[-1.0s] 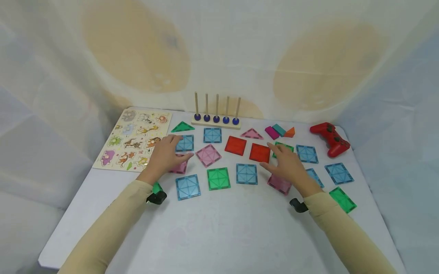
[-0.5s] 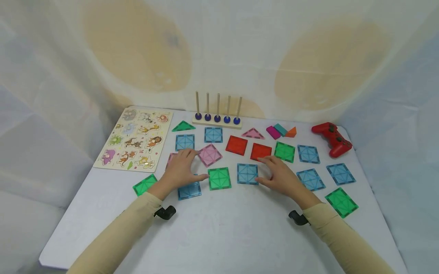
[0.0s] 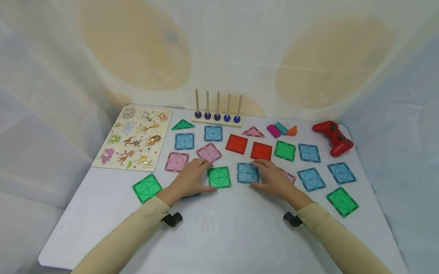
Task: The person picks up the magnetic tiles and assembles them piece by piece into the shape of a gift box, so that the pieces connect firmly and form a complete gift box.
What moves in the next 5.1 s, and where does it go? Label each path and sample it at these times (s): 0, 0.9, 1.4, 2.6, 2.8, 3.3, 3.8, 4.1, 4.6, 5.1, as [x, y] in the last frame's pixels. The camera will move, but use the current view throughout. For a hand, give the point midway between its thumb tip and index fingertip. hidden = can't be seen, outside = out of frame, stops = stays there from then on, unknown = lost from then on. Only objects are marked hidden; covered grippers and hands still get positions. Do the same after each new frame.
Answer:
green square magnetic tile: [219, 177] [223, 179] [226, 180] stops
blue square magnetic tile: [248, 173] [248, 180] stops
blue square magnetic tile: [191, 196] [191, 196] [191, 196] [191, 196] [191, 196] [195, 187] [198, 178] [197, 180] [207, 178] [215, 178]
left hand: [216, 177] [221, 180] [223, 180] [221, 180] [221, 180] [213, 178] [197, 183] [196, 184] [205, 182] [212, 182]
right hand: [251, 175] [247, 181] [246, 182] [247, 182] [247, 182] [238, 181] stops

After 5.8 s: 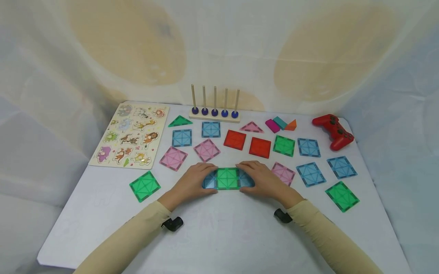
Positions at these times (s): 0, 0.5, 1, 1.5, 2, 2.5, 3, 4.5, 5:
pink square magnetic tile: [283, 174] [282, 174] [280, 175] [280, 175] [277, 178] [272, 178] stops
right hand: [239, 178] [258, 173] [276, 174] [276, 175] [272, 178] [267, 179] [263, 178] [263, 158] [261, 148]

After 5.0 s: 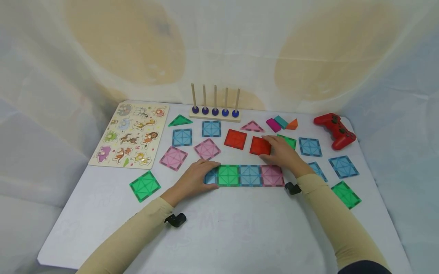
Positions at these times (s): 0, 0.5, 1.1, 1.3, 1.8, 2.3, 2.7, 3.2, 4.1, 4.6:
red square magnetic tile: [261, 147] [261, 147] [266, 161] [270, 169] [273, 188] [275, 197] [274, 198] stops
right hand: [262, 148] [261, 148] [267, 163] [271, 170] [273, 189] [274, 199] [273, 197] [266, 183] [256, 178] [256, 178]

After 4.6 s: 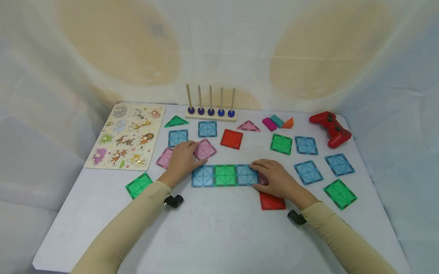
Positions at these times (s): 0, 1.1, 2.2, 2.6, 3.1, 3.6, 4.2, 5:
green square magnetic tile: [225, 175] [224, 164] stops
blue square magnetic tile: [247, 175] [245, 166] [242, 163] stops
blue square magnetic tile: [203, 176] [201, 166] stops
pink square magnetic tile: [263, 178] [259, 170] [256, 163] stops
red square magnetic tile: [272, 200] [269, 190] [260, 183] stops
pink square magnetic tile: [204, 150] [233, 181] [241, 191] [245, 188] [245, 188] [239, 185] stops
left hand: [203, 151] [232, 179] [241, 189] [241, 187] [240, 186] [219, 168] [204, 164] [204, 164]
right hand: [252, 177] [251, 168] [257, 169] [257, 169] [255, 170] [256, 169] [253, 154] [235, 139]

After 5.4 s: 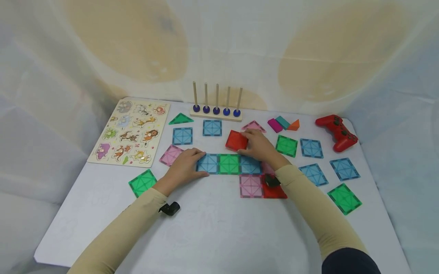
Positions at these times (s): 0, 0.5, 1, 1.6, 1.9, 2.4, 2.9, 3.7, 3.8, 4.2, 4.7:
blue square magnetic tile: [250, 164] [250, 164] [250, 164] [250, 164] [250, 164] [250, 164] [250, 164] [247, 159] stops
pink square magnetic tile: [266, 167] [266, 167] [266, 167] [266, 167] [266, 167] [266, 167] [266, 167] [269, 158] stops
red square magnetic tile: [237, 141] [233, 161] [231, 183] [229, 186] [229, 186] [228, 186] [229, 186] [226, 181] stops
pink square magnetic tile: [171, 155] [171, 155] [171, 155] [171, 155] [171, 155] [171, 155] [171, 155] [177, 162] [179, 163] [199, 173] [201, 174]
right hand: [240, 142] [237, 162] [234, 185] [232, 187] [232, 187] [235, 188] [247, 184] unknown

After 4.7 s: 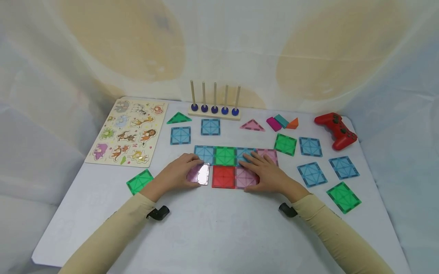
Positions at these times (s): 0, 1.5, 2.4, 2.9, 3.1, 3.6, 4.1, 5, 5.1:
pink square magnetic tile: [269, 155] [265, 158] [264, 168] stops
green square magnetic tile: [285, 145] [285, 145] [285, 144] [282, 144] [275, 143] [251, 143] [244, 145] stops
left hand: [203, 175] [210, 169] [210, 171] unknown
right hand: [243, 176] [253, 178] [284, 146] [282, 146] [275, 145] [250, 146] [243, 147] [244, 150] [246, 153]

